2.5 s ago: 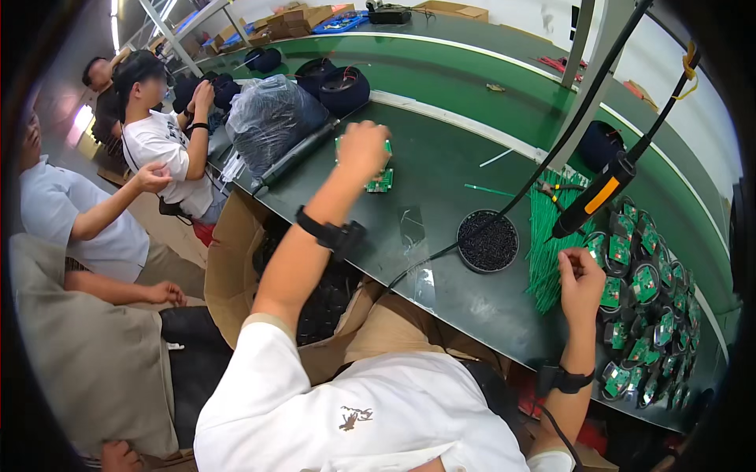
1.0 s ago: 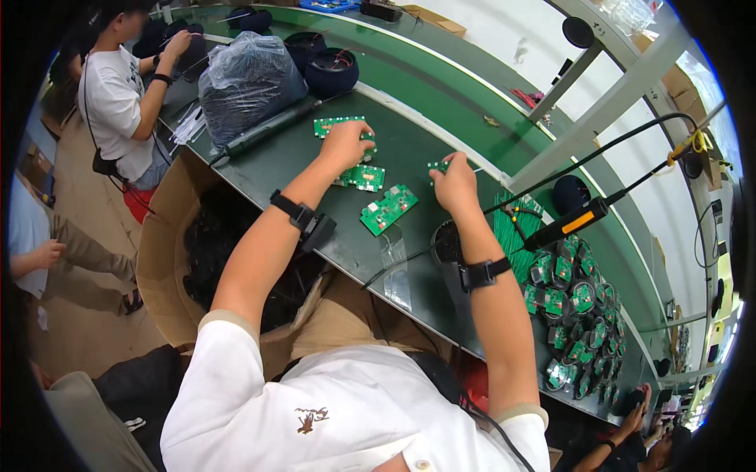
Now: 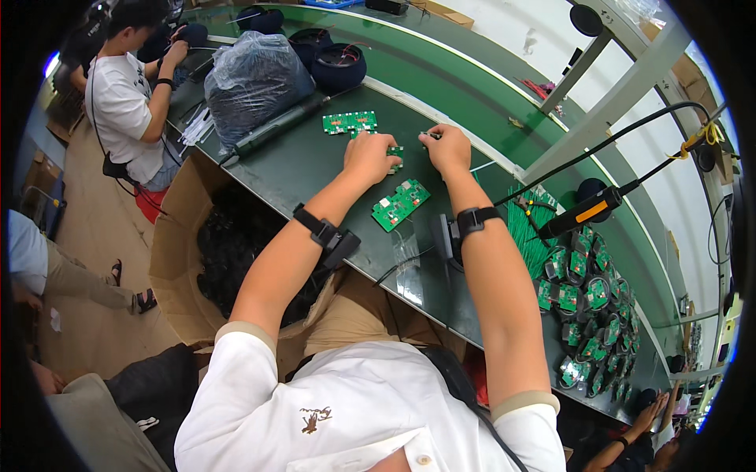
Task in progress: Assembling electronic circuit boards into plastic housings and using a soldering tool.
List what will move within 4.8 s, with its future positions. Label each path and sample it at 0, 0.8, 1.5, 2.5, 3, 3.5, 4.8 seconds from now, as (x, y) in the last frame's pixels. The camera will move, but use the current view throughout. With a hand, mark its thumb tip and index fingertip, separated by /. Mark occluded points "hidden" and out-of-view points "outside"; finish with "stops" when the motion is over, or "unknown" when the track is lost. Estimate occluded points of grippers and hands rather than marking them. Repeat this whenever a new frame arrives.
green circuit board: (335, 124) (335, 124) (335, 124) (353, 115) (346, 117) stops
green circuit board: (363, 120) (363, 120) (363, 120) (380, 112) (412, 123) (413, 129) (413, 129)
green circuit board: (431, 138) (449, 144) stops
green circuit board: (389, 212) (390, 192) (370, 182) stops
green circuit board: (412, 195) (409, 183) (400, 175) hidden hidden (413, 179) (413, 179)
left hand: (395, 163)/(388, 146) (392, 180)/(387, 172) (379, 169)/(381, 163) (356, 120)/(352, 108) (350, 118)/(346, 109) (350, 156)/(344, 133) outside
right hand: (422, 138)/(430, 136) (397, 175)/(405, 171) (385, 161)/(387, 163) (373, 109)/(383, 99) (402, 115)/(407, 116) (402, 175)/(408, 171) (462, 332)/(467, 325)

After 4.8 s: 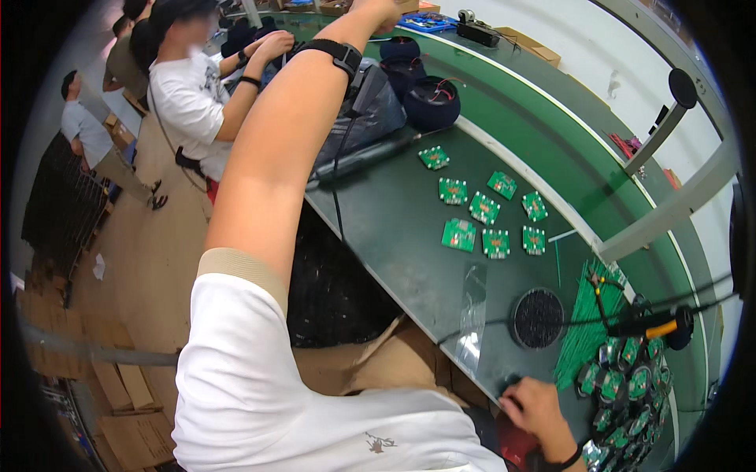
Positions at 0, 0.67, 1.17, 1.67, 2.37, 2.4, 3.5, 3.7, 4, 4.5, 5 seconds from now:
round navy speaker housing: hidden (417, 54) (484, 33) (431, 282) (398, 246) (395, 248) (420, 317) (417, 313) stops
yellow and black cutting pliers: (598, 286) (598, 286) (598, 286) (598, 286) hidden hidden (483, 312) (476, 312) stops
white zip tie tails: hidden hidden hidden (434, 169) (435, 174) (439, 178) (500, 262) (497, 253) (496, 245) stops
left hand: (403, 16)/(387, 13) (409, 63)/(402, 57) (457, 44)/(468, 30) (354, 234)/(371, 238) (402, 239)/(400, 214) (396, 244)/(397, 220) (425, 340)/(434, 290) (423, 341)/(435, 290) (422, 341)/(429, 287) stops
right hand: (502, 402)/(509, 396) (497, 433)/(493, 421) (495, 414)/(500, 410) (580, 355)/(584, 356) (651, 294)/(653, 286) (664, 300)/(666, 289) (493, 335)/(491, 299) (488, 334)/(479, 296) (481, 333)/(472, 295) stops

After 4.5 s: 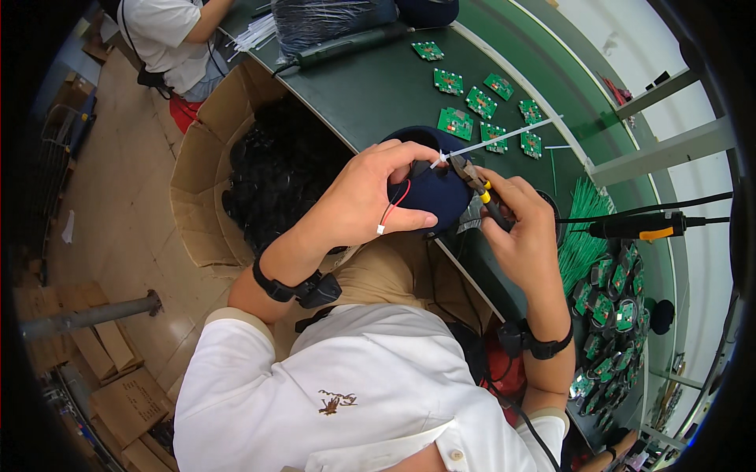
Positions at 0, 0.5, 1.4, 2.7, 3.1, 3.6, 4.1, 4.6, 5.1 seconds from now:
round navy speaker housing: (428, 178) (427, 180) (424, 188) (593, 112) stops
yellow and black cutting pliers: (482, 191) (482, 191) (457, 203) (534, 308) (564, 321) (580, 309) (594, 220) (587, 230) (587, 230)
white zip tie tails: (504, 136) (506, 137) (514, 194) (514, 194) (525, 191) (532, 166) (468, 313) (480, 325) (433, 331)
left hand: (427, 226)/(434, 162) (428, 225)/(434, 163) (407, 202)/(424, 160) (550, 128)/(547, 127) (494, 180)/(496, 175) (500, 160)/(497, 158) (456, 319)/(457, 315) (484, 328)/(482, 323) (435, 342)/(435, 335)
right hand: (490, 219)/(482, 171) (494, 216)/(482, 169) (443, 222)/(443, 204) (520, 322)/(533, 299) (544, 328)/(558, 314) (564, 315)/(574, 307) (587, 219)/(598, 219) (517, 331)/(519, 321) (453, 328)/(450, 329)

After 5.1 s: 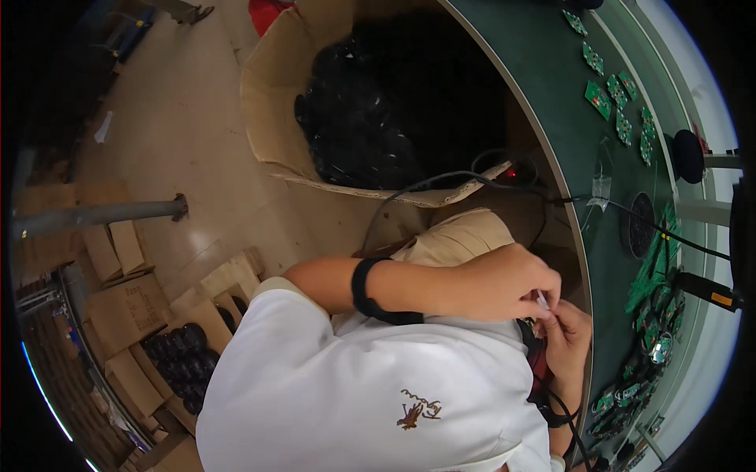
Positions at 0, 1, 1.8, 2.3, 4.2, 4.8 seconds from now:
white zip tie tails: (543, 302) (533, 293) (648, 362) hidden hidden (530, 344)
left hand: (541, 315)/(543, 307) (469, 198)/(465, 195) unknown
right hand: (547, 305)/(541, 305) (528, 304)/(525, 300) (628, 367)/(633, 358) outside unknown

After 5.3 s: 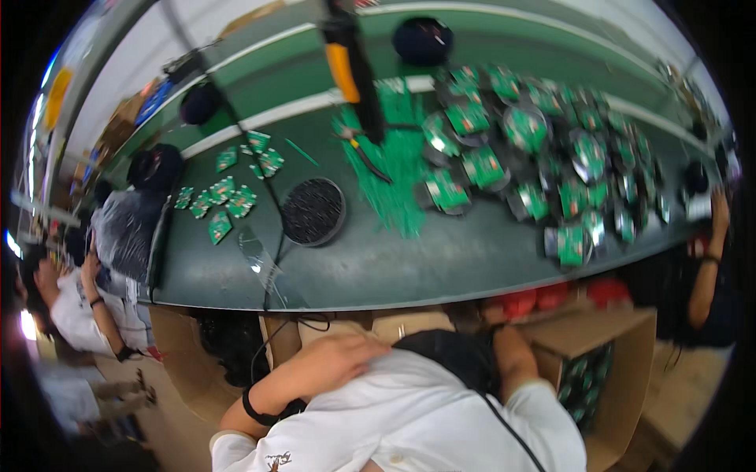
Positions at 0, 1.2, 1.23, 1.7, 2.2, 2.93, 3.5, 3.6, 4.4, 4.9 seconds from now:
round navy speaker housing: (198, 103) (198, 103) (198, 103) (198, 103) (198, 103) (198, 103) (244, 75) (233, 70) (219, 296) (196, 315)
yellow and black cutting pliers: (358, 142) (358, 142) (358, 142) (358, 142) (358, 142) (358, 142) (445, 116) (464, 111) (246, 274) (238, 284)
white zip tie tail: hidden hidden hidden hidden hidden (228, 54) (216, 34) (214, 31) (206, 242) (208, 260)

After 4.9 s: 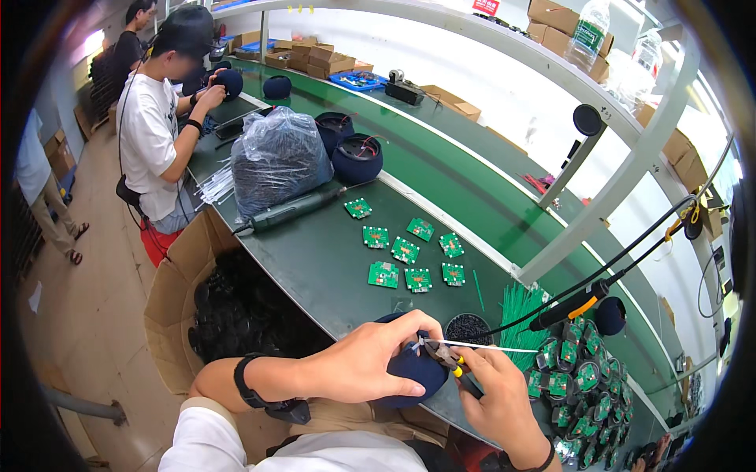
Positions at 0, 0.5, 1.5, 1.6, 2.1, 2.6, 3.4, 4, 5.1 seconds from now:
green circuit board: (376, 237) (376, 237) hidden hidden hidden hidden (373, 236) (424, 347) (381, 405)
round navy speaker housing: (409, 361) (409, 365) (499, 185) (500, 191) (522, 214) stops
yellow and black cutting pliers: (456, 366) (457, 365) (591, 370) (592, 350) (520, 304) (520, 307) stops
white zip tie tail: (484, 347) (489, 345) (507, 191) (515, 202) (521, 206) (406, 216) (398, 206) stops
left hand: (419, 388)/(433, 339) (427, 381)/(433, 341) (486, 185)/(483, 181) (494, 197)/(494, 193) (500, 203)/(495, 200) (390, 223)/(387, 223) (371, 245)/(362, 228) (419, 349)/(422, 331) (371, 407)/(371, 391)
right hand: (465, 389)/(460, 346) (458, 384)/(457, 348) (564, 390)/(575, 375) (569, 372)/(581, 356) (511, 328)/(521, 303) (523, 327)/(533, 307) (508, 377)/(511, 370) (477, 369)/(482, 361) (385, 404)/(381, 389)

